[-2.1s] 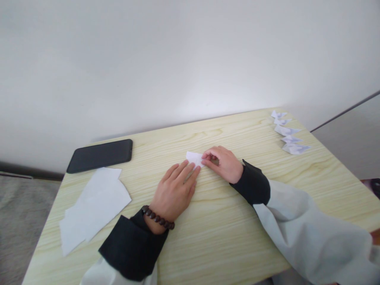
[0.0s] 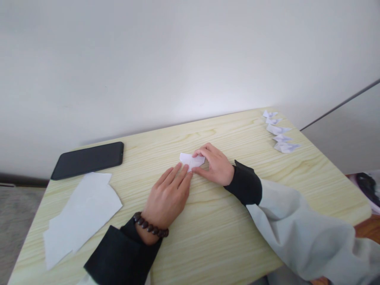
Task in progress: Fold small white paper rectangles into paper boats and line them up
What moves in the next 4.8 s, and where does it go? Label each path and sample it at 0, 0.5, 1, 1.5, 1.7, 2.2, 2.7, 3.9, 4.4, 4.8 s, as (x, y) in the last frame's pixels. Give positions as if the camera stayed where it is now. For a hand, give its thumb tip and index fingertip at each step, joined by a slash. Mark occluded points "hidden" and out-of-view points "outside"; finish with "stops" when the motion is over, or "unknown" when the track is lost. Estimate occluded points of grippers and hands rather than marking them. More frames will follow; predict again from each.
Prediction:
right hand: (193, 169)/(194, 158) (196, 167)/(193, 157) (201, 164)/(192, 155) (206, 158)/(192, 149) (197, 164)/(192, 151) (195, 166)/(194, 153) (197, 165)/(193, 152) (193, 168)/(193, 153) (195, 166)/(192, 152) (192, 169)/(192, 153)

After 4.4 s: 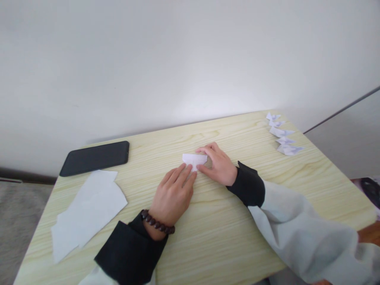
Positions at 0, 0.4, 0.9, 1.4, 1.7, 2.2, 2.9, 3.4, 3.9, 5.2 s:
small folded white paper: (194, 160) (193, 161) (191, 162) (193, 167) stops
left hand: (191, 183)/(197, 174) (190, 183)/(197, 174) (191, 183)/(198, 175) (188, 175)/(187, 163) (188, 175)/(185, 161) (188, 174)/(186, 170) (187, 174)/(186, 166) (186, 174)/(185, 161) stops
right hand: (198, 166)/(196, 153) (195, 169)/(196, 154) (200, 162)/(196, 154) (194, 171)/(196, 159) (194, 174)/(195, 159) (196, 173)/(195, 159) (196, 171)/(194, 160) (195, 170)/(193, 162) (196, 169)/(193, 163) (196, 169)/(199, 160)

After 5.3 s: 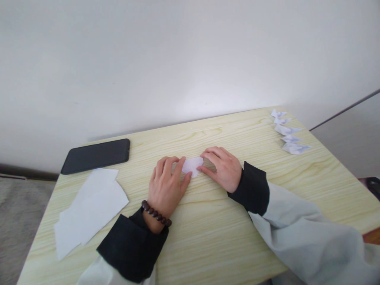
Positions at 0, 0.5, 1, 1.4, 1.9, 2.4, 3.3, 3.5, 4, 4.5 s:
small folded white paper: (192, 165) (192, 165) (192, 165) (192, 165) (192, 165) (193, 166) (190, 171) (191, 173) stops
left hand: (188, 172)/(184, 159) (189, 172)/(186, 159) (189, 173)/(189, 164) (190, 175)/(193, 167) (190, 177)/(193, 167) (191, 177)/(192, 167) (189, 172)/(187, 167) (191, 173)/(190, 170) (189, 175)/(192, 174) (184, 180)/(192, 174)
right hand: (198, 168)/(200, 158) (198, 167)/(195, 160) (201, 167)/(197, 168) (204, 170)/(198, 170) (203, 173)/(194, 166) (211, 166)/(203, 166) (200, 166)/(200, 166) (199, 168)/(197, 165) (197, 173)/(198, 174) (199, 171)/(206, 176)

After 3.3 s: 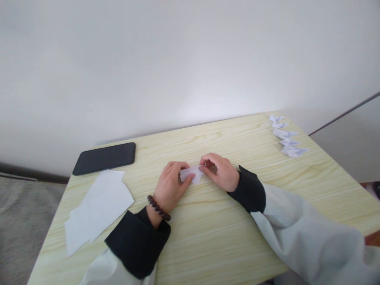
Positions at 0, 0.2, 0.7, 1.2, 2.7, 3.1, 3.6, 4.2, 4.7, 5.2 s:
small folded white paper: (192, 173) (193, 174) (195, 175) (195, 176) (197, 178) (195, 181) (195, 179) (195, 179) (194, 176) (193, 169)
left hand: (191, 174)/(190, 169) (193, 175)/(192, 172) (191, 176)/(193, 176) (186, 180)/(194, 176) (198, 178)/(197, 179) (188, 182)/(192, 185) (186, 188)/(197, 181) (192, 178)/(195, 179) (192, 176)/(193, 176) (183, 172)/(189, 170)
right hand: (201, 168)/(201, 168) (200, 170)/(199, 167) (199, 174)/(200, 176) (201, 173)/(208, 178) (201, 177)/(202, 180) (201, 177)/(202, 181) (201, 175)/(201, 178) (208, 177)/(198, 178) (202, 175)/(202, 176) (205, 169)/(199, 171)

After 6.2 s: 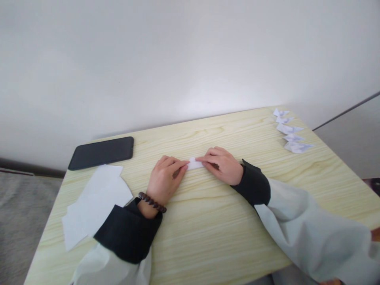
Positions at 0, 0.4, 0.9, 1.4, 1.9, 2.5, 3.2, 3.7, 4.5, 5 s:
small folded white paper: (194, 164) (193, 164) (193, 163) (194, 163) (194, 164) (195, 172) (194, 172) (194, 167) (195, 170) (197, 178)
left hand: (187, 167)/(190, 163) (186, 166)/(190, 164) (186, 166)/(187, 163) (191, 171)/(194, 165) (190, 169)/(192, 167) (191, 173)/(194, 172) (190, 173)/(193, 173) (186, 171)/(187, 172) (191, 173)/(193, 172) (194, 179)/(198, 181)
right hand: (203, 163)/(195, 162) (203, 163)/(195, 161) (200, 169)/(192, 170) (208, 167)/(200, 168) (201, 168)/(198, 166) (199, 173)/(198, 172) (200, 172)/(197, 172) (205, 164)/(203, 166) (201, 172)/(200, 173) (200, 179)/(201, 180)

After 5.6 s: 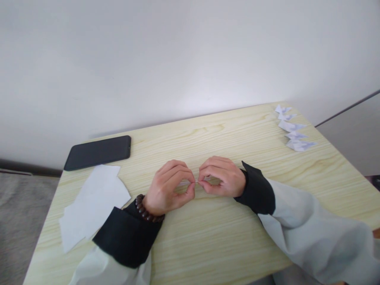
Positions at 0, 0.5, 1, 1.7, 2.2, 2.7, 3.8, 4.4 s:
small folded white paper: (197, 182) (194, 171) (194, 177) (194, 174) (196, 164) (199, 170) (198, 168) (194, 168)
left hand: (193, 183)/(196, 184) (184, 176)/(185, 178) (189, 179)/(192, 179) (187, 178)/(190, 178) (185, 173)/(185, 170) (190, 174)/(194, 170) (189, 170)/(190, 172) (191, 173)/(190, 166)
right hand: (200, 182)/(202, 182) (211, 170)/(211, 173) (204, 191)/(196, 179) (204, 173)/(201, 175) (209, 161)/(208, 162) (206, 166)/(205, 166) (202, 174)/(203, 168) (204, 168)/(203, 165)

